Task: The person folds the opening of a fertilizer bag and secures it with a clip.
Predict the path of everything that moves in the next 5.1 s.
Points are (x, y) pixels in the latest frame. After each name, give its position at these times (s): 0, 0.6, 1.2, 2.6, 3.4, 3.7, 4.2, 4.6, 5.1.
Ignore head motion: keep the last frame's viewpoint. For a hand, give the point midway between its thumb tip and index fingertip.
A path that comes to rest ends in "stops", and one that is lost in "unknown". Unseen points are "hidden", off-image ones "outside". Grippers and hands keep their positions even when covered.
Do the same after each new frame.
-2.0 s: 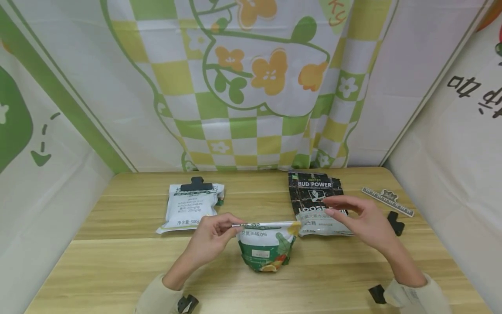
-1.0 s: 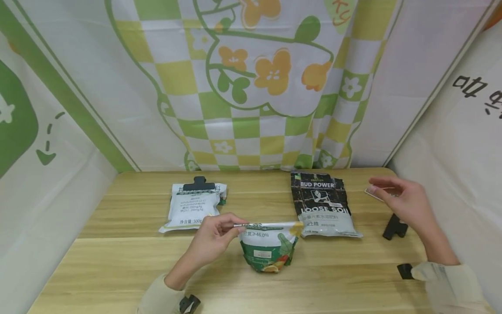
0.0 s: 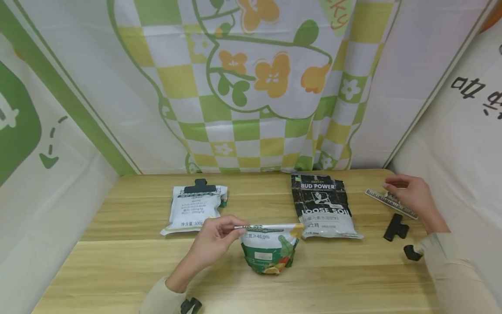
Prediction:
long silver metal clip: (391, 202) (392, 204) (392, 203) (370, 186) (337, 187) (327, 188) (314, 193) (302, 203) (288, 219)
right hand: (373, 182) (375, 191) (378, 196) (355, 182) (323, 185) (313, 188) (302, 192) (289, 202) (273, 218)

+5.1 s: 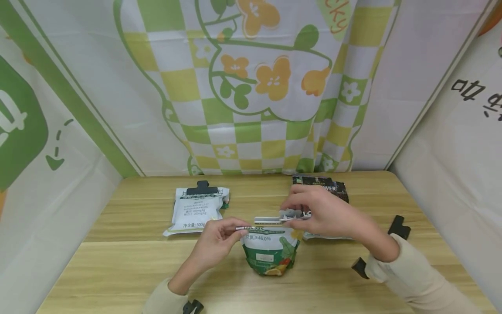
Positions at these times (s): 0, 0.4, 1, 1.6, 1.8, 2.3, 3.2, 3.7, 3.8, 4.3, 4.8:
long silver metal clip: (288, 218) (280, 222) (274, 226) (269, 227) stops
right hand: (275, 219) (267, 223) (263, 227) (260, 229) (259, 230) (259, 231) (255, 231) (254, 231) (254, 231) (270, 223) (290, 232)

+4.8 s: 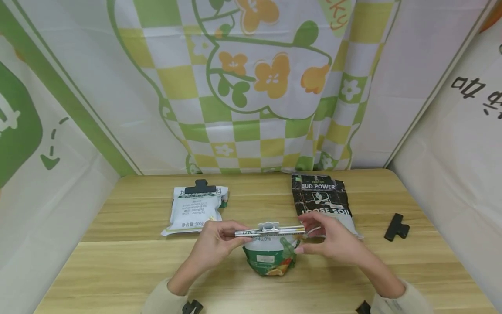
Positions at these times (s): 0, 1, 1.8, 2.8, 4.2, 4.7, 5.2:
green and white fertilizer bag: (270, 252) (270, 253) (263, 232) (260, 209) (260, 209) (261, 204) (261, 204)
long silver metal clip: (269, 230) (270, 227) (265, 201) (259, 184) stops
left hand: (245, 235) (246, 230) (244, 202) (238, 190) (239, 192) (255, 186) (273, 181)
right hand: (289, 232) (275, 258) (271, 238) (265, 219) (267, 214) (286, 209) (317, 200)

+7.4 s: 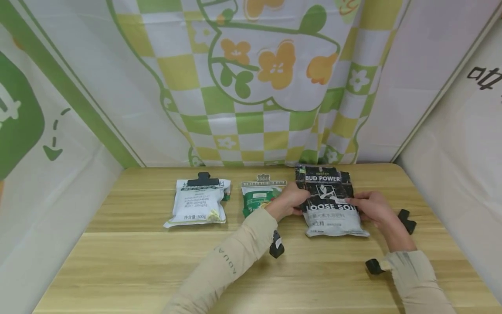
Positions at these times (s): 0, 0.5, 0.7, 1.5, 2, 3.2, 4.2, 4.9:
black and white Bud Power loose soil bag: (329, 201) (330, 196) (331, 192) (311, 193) (285, 215) (269, 227) stops
left hand: (300, 193) (299, 188) (295, 182) (273, 184) (245, 206) (239, 215) (238, 211) (235, 213)
right hand: (342, 197) (343, 194) (343, 189) (327, 197) (304, 219) (286, 218) (292, 214) (295, 214)

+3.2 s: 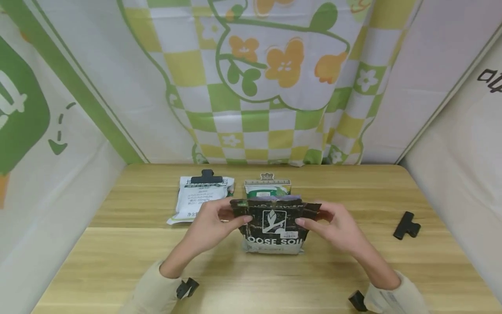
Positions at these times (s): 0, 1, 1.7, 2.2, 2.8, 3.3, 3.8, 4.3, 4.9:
black and white Bud Power loose soil bag: (275, 226) (275, 226) (275, 225) (275, 227) (275, 233) (275, 236) (275, 237) (276, 234) (276, 244)
left hand: (244, 213) (243, 210) (240, 212) (234, 217) (242, 215) (243, 223) (240, 221) stops
right hand: (290, 217) (297, 213) (300, 213) (297, 208) (289, 223) (285, 226) (290, 225) (296, 215) (298, 217)

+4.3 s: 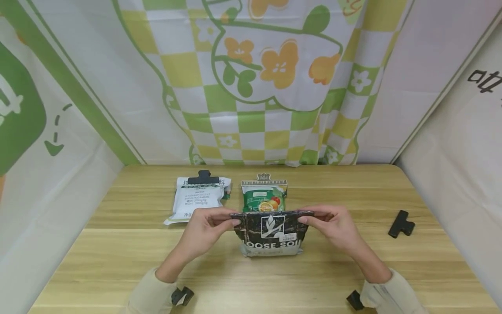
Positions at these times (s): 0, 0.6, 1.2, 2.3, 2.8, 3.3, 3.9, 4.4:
black and white Bud Power loose soil bag: (272, 234) (272, 243) (272, 249) (274, 253) stops
right hand: (292, 214) (294, 216) (291, 219) (292, 220) (302, 214) (329, 205) (378, 196) (392, 201)

